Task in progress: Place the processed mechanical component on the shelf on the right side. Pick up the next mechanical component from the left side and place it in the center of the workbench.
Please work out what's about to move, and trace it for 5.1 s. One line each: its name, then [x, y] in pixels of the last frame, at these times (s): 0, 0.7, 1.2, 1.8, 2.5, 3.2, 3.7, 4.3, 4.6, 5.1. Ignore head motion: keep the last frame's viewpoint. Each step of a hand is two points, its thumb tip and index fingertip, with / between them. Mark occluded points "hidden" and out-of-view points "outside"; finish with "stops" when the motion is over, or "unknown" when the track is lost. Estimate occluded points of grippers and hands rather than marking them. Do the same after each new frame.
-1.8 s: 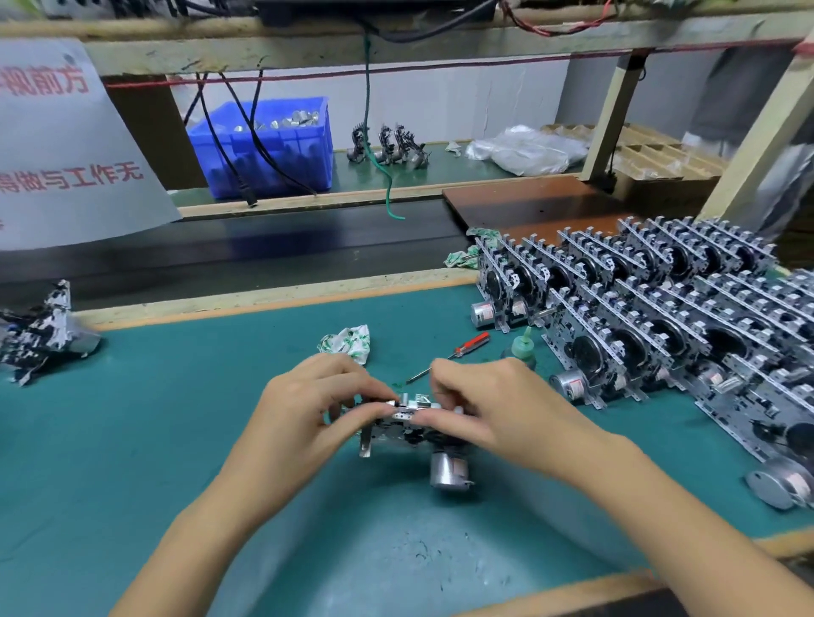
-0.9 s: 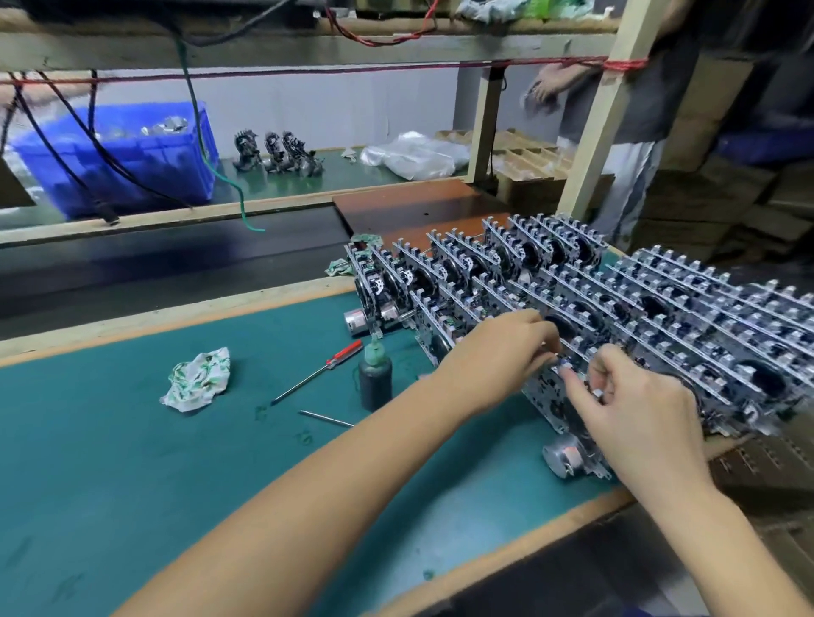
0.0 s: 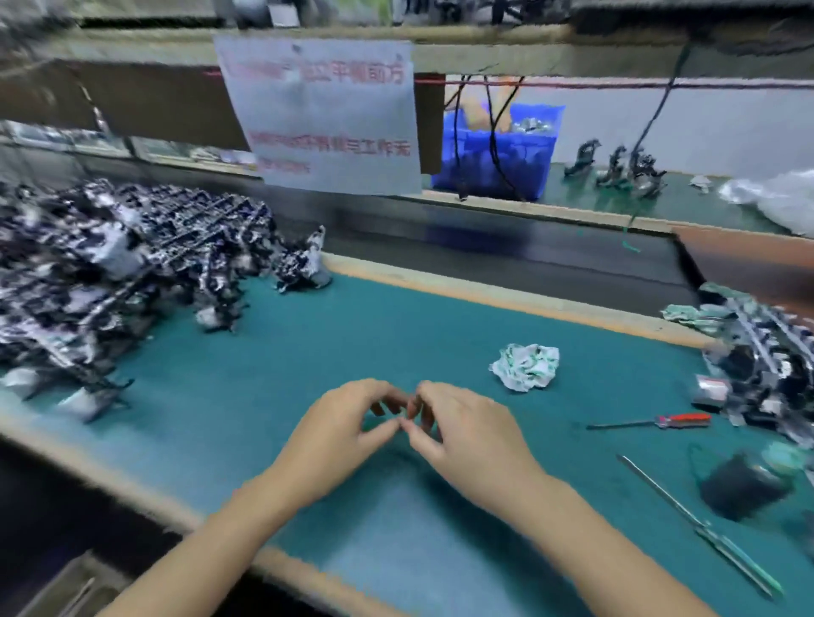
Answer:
metal cassette mechanism with motor: [70, 371] [58, 366] [114, 383] [541, 499] [556, 473] [599, 524] [619, 505] [626, 520] [610, 517] [643, 434]
left hand: [400, 425]/[415, 416] [22, 362]/[69, 336] [166, 365]/[154, 365] [577, 436]/[577, 440] [475, 434]/[475, 452] [534, 596]/[559, 427] [557, 581]/[575, 438] [570, 604]/[581, 451] [563, 613]/[582, 447] [537, 341]/[622, 412]
right hand: [396, 410]/[407, 407] [55, 365]/[78, 333] [179, 363]/[177, 355] [596, 450]/[583, 451] [578, 489]/[591, 465] [593, 480]/[590, 486] [630, 458]/[625, 462] [640, 508]/[613, 431] [583, 608]/[600, 446] [649, 487]/[545, 446]

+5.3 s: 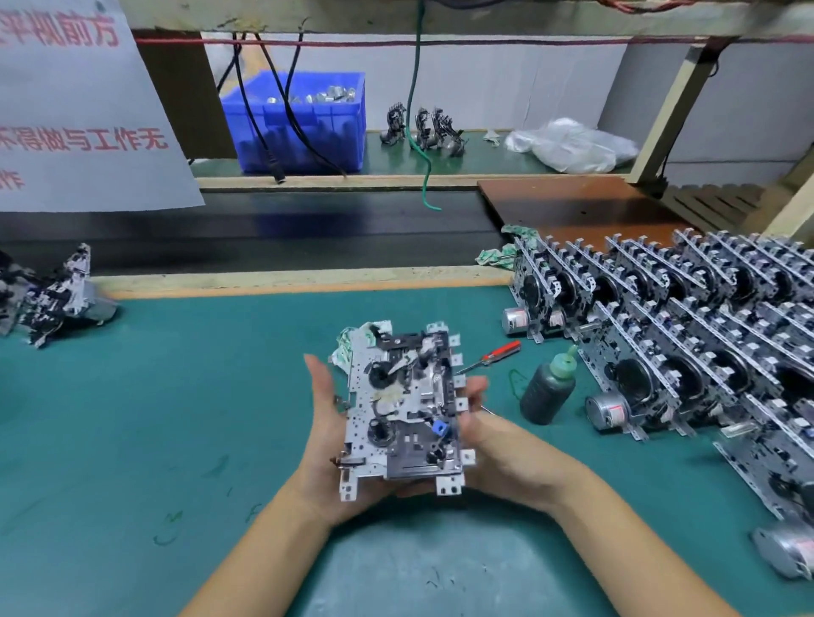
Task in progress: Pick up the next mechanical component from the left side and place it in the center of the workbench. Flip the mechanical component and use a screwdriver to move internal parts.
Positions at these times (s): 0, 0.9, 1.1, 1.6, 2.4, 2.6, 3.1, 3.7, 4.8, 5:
green-handled screwdriver: [488, 411] [485, 452] [473, 428] [468, 436] [468, 426] [466, 422] [468, 433] [477, 434] [462, 391] [461, 393]
left hand: [344, 342]/[460, 362] [355, 336]/[426, 368] [355, 344]/[421, 369] [364, 344]/[431, 374] [363, 345]/[425, 373] [365, 345]/[429, 373] [364, 347]/[429, 372] [372, 345]/[428, 372] [360, 339]/[436, 373] [364, 349]/[431, 375]
right hand: [445, 410]/[383, 428] [442, 381]/[450, 401] [422, 383]/[429, 411] [420, 402]/[446, 441] [424, 394]/[438, 429] [427, 391]/[454, 434] [416, 402]/[457, 450] [417, 403]/[477, 449] [439, 363]/[425, 398] [438, 364]/[435, 408]

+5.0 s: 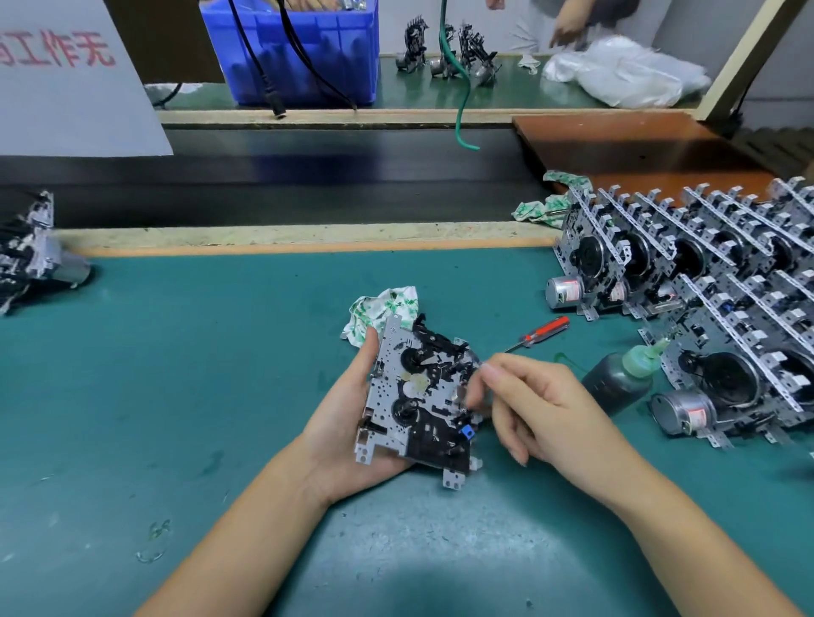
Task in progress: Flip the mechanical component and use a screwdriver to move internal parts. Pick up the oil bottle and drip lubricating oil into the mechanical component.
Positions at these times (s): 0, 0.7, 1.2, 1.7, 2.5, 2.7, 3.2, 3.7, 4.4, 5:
green-handled screwdriver: [513, 401] [524, 458] [531, 459] [536, 373] [528, 409] stops
dark oil bottle with green cap: [621, 379] [621, 379] [621, 379] [621, 379] [601, 357] [567, 315] [574, 346] [565, 348] [578, 340] [576, 344]
left hand: [382, 328]/[464, 363] [382, 325]/[465, 365] [385, 327]/[462, 365] [379, 330]/[456, 356] [383, 330]/[462, 359] [382, 330]/[463, 359] [385, 329]/[465, 362] [385, 329]/[464, 359] [383, 329]/[461, 363] [368, 318]/[466, 367]
right hand: [478, 356]/[473, 411] [455, 403]/[500, 475] [459, 402]/[530, 471] [513, 352]/[483, 362] [566, 370]/[584, 342] [549, 320]/[563, 292] [580, 313]/[556, 335] [559, 313]/[549, 345] [580, 312]/[569, 320] [562, 329]/[619, 296]

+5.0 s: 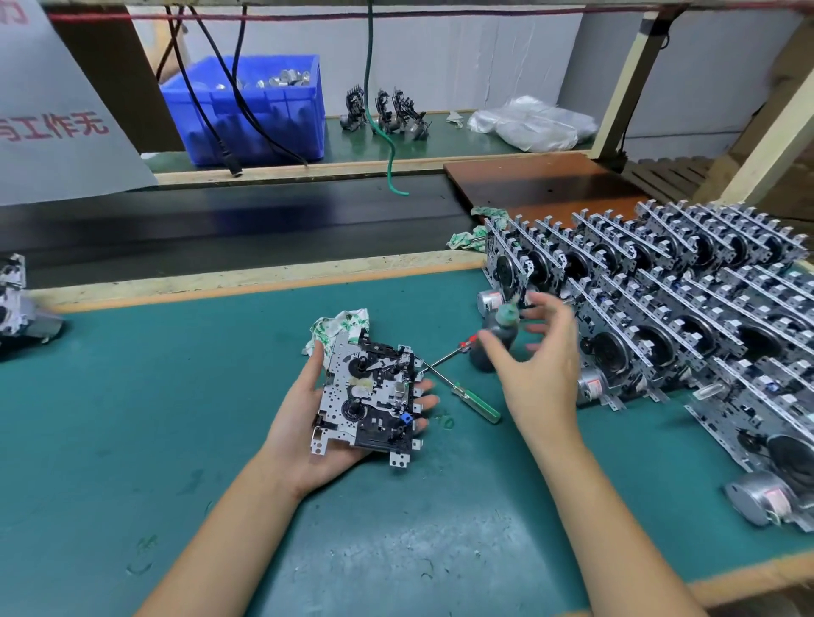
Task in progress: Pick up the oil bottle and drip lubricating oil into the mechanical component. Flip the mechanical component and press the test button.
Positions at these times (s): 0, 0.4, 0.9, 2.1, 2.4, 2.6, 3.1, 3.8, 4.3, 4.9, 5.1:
metal cassette mechanism with motor: [368, 398] [397, 450] [413, 454] [425, 458] [426, 456] [427, 456] [428, 460] [432, 458] [431, 456] [429, 463] [426, 463]
left hand: [326, 336]/[412, 369] [390, 360]/[419, 401] [418, 539]/[349, 516] [431, 541]/[350, 532] [435, 524]/[340, 536] [436, 564]/[351, 538] [428, 524]/[349, 543] [433, 550]/[351, 535] [438, 558]/[356, 529] [409, 501]/[351, 526] [364, 446]/[347, 513]
right hand: [484, 328]/[521, 298] [441, 477]/[445, 402] [449, 496]/[492, 471] [459, 497]/[511, 482] [456, 502]/[510, 486] [456, 511]/[514, 486] [458, 508]/[518, 489] [462, 505]/[521, 496] [462, 519]/[518, 495] [483, 468]/[507, 497] [468, 415]/[493, 495]

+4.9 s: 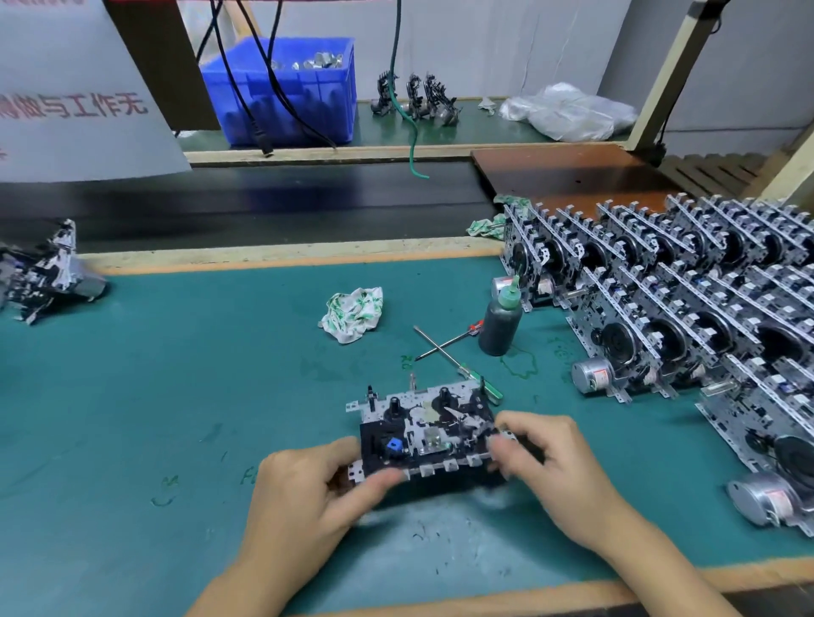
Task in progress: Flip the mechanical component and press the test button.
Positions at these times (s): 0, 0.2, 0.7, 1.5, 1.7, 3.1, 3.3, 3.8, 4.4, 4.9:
metal cassette mechanism with motor: [426, 431] [423, 429] [421, 410] [433, 409] [431, 409] [424, 411] [500, 409] [726, 457] [700, 447] [700, 447]
left hand: [403, 460]/[350, 482] [364, 405]/[346, 469] [398, 358]/[377, 356] [433, 382]/[446, 375] [431, 382]/[444, 375] [410, 385]/[406, 384] [506, 374]/[495, 373] [753, 406]/[738, 392] [508, 409]/[522, 398] [78, 453]/[81, 433]
right hand: [476, 439]/[500, 472] [466, 388]/[486, 467] [465, 354]/[487, 401] [428, 424]/[437, 385] [427, 423]/[437, 382] [448, 388]/[453, 386] [547, 396]/[552, 398] [780, 461]/[799, 470] [500, 419]/[495, 400] [86, 469]/[89, 449]

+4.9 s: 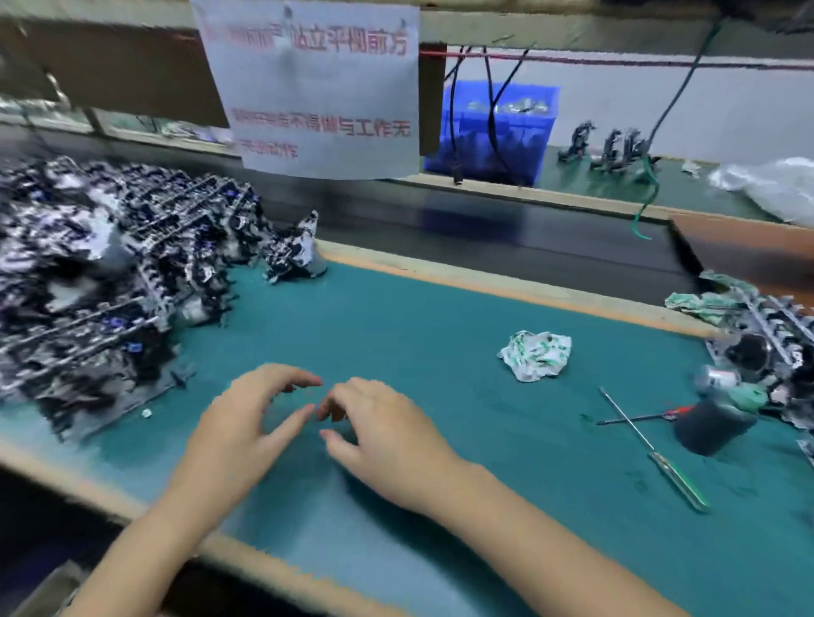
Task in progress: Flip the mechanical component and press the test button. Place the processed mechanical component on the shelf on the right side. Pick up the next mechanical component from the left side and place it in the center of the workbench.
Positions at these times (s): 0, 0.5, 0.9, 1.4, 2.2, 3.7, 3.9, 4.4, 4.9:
metal cassette mechanism with motor: [108, 379] [106, 378] [263, 392] [625, 464] [660, 481] [748, 438] [634, 423] [597, 393] [583, 421]
green-handled screwdriver: [658, 457] [658, 457] [658, 457] [658, 457] [658, 457] [658, 457] [658, 457] [653, 465] [666, 509]
red-handled screwdriver: [659, 416] [659, 416] [659, 416] [659, 416] [659, 416] [659, 416] [659, 416] [675, 414] [687, 411]
left hand: [316, 405]/[326, 391] [78, 401]/[70, 355] [255, 432]/[258, 383] [571, 518]/[587, 486] [596, 556]/[612, 411] [578, 387]/[618, 468] [562, 348]/[652, 417] [547, 334]/[608, 370] [534, 355]/[605, 408]
right hand: [320, 421]/[318, 404] [124, 327]/[101, 317] [294, 393]/[301, 358] [658, 495]/[660, 509] [742, 483]/[728, 519] [726, 472]/[611, 452] [618, 443]/[582, 461] [639, 443]/[630, 419] [610, 442]/[618, 486]

